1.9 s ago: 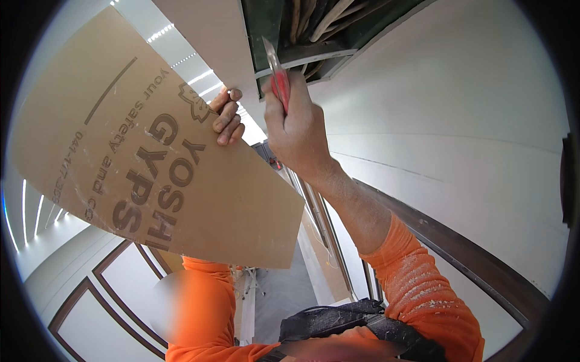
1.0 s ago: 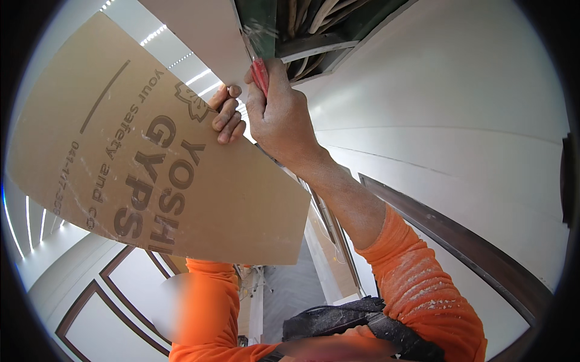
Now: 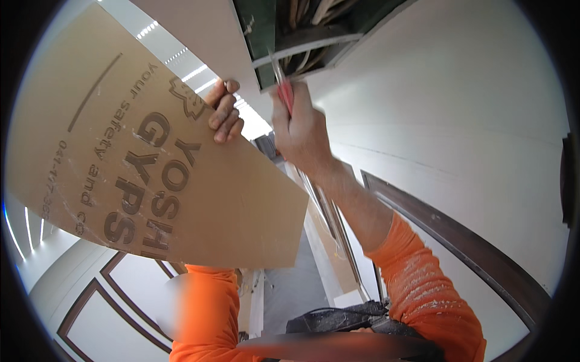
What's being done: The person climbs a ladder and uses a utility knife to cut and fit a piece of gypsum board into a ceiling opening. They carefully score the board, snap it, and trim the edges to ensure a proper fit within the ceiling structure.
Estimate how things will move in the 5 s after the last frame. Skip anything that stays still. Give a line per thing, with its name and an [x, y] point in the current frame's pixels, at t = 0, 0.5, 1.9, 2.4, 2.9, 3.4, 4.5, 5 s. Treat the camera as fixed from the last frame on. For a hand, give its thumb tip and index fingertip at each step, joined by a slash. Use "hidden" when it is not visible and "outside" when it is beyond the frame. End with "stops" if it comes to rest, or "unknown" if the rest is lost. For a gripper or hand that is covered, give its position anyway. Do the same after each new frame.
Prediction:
red utility knife: [285, 89] [281, 106] [261, 76] [264, 82] [262, 82] [265, 74] [263, 81] [270, 92]
right hand: [273, 100]/[276, 93] [275, 114]/[275, 107] [261, 91]/[263, 82] [260, 95]/[261, 86] [256, 90]/[256, 80] [259, 90]/[258, 81] [257, 90]/[258, 84] [267, 100]/[268, 93]

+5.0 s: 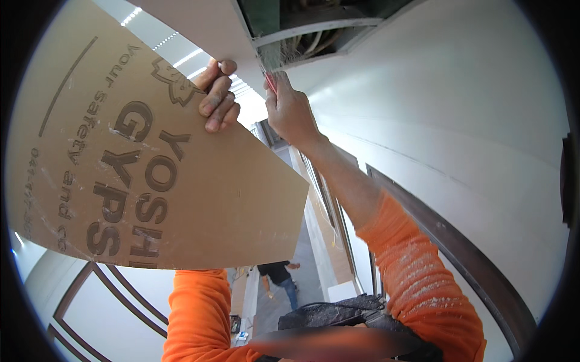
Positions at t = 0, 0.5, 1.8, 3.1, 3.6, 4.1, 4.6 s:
brown printed gypsum board: [127, 148] [127, 158] [215, 208] [267, 177] [270, 172] stops
red utility knife: [270, 80] [266, 74] [376, 193] hidden hidden hidden hidden
left hand: [206, 63]/[218, 67] [206, 69]/[217, 80] [206, 133]/[224, 141] [241, 112]/[240, 76] [252, 92]/[266, 62] [251, 104]/[241, 68] [255, 101]/[245, 70]
right hand: [266, 88]/[268, 82] [260, 83]/[261, 76] [377, 200]/[378, 191] unknown

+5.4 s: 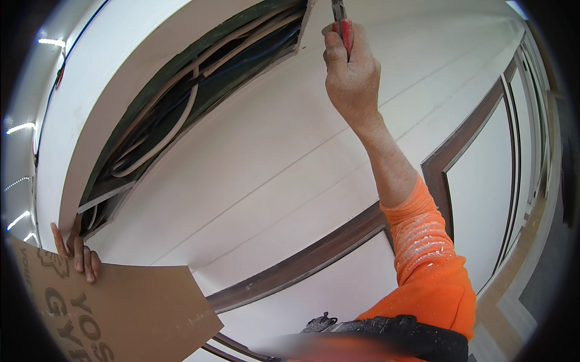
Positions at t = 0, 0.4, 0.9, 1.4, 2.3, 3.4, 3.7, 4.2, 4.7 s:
brown printed gypsum board: [102, 313] [104, 312] [104, 311] [104, 311] [104, 312] [123, 304] [122, 307] [127, 304] [112, 302]
red utility knife: [344, 29] [346, 23] [356, 19] [347, 23] [349, 56] [336, 49] [358, 91] [355, 102] [358, 47]
left hand: [65, 244]/[61, 216] [62, 239]/[68, 214] [68, 245]/[60, 215] [65, 242]/[62, 215] [68, 243]/[62, 214] [80, 247]/[66, 218] [78, 246]/[66, 219] [75, 245]/[66, 220] [69, 242]/[59, 215]
right hand: [328, 36]/[330, 34] [331, 30]/[333, 27] [336, 29]/[339, 27] [330, 31]/[334, 28] [339, 62]/[340, 60] [332, 65]/[334, 63] [349, 97]/[347, 102] [348, 108]/[347, 109] [346, 56]/[352, 42]

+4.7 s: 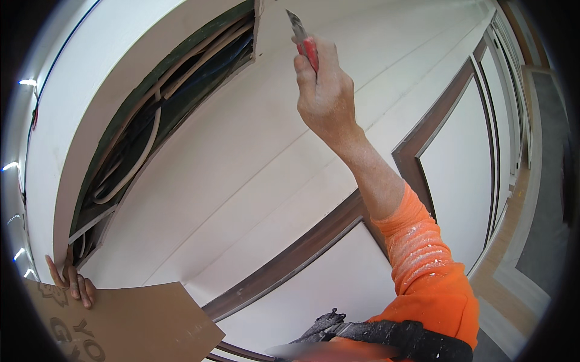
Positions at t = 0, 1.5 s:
red utility knife: [307, 48] [292, 32]
right hand: [295, 59]/[301, 44] [282, 43]/[289, 33]

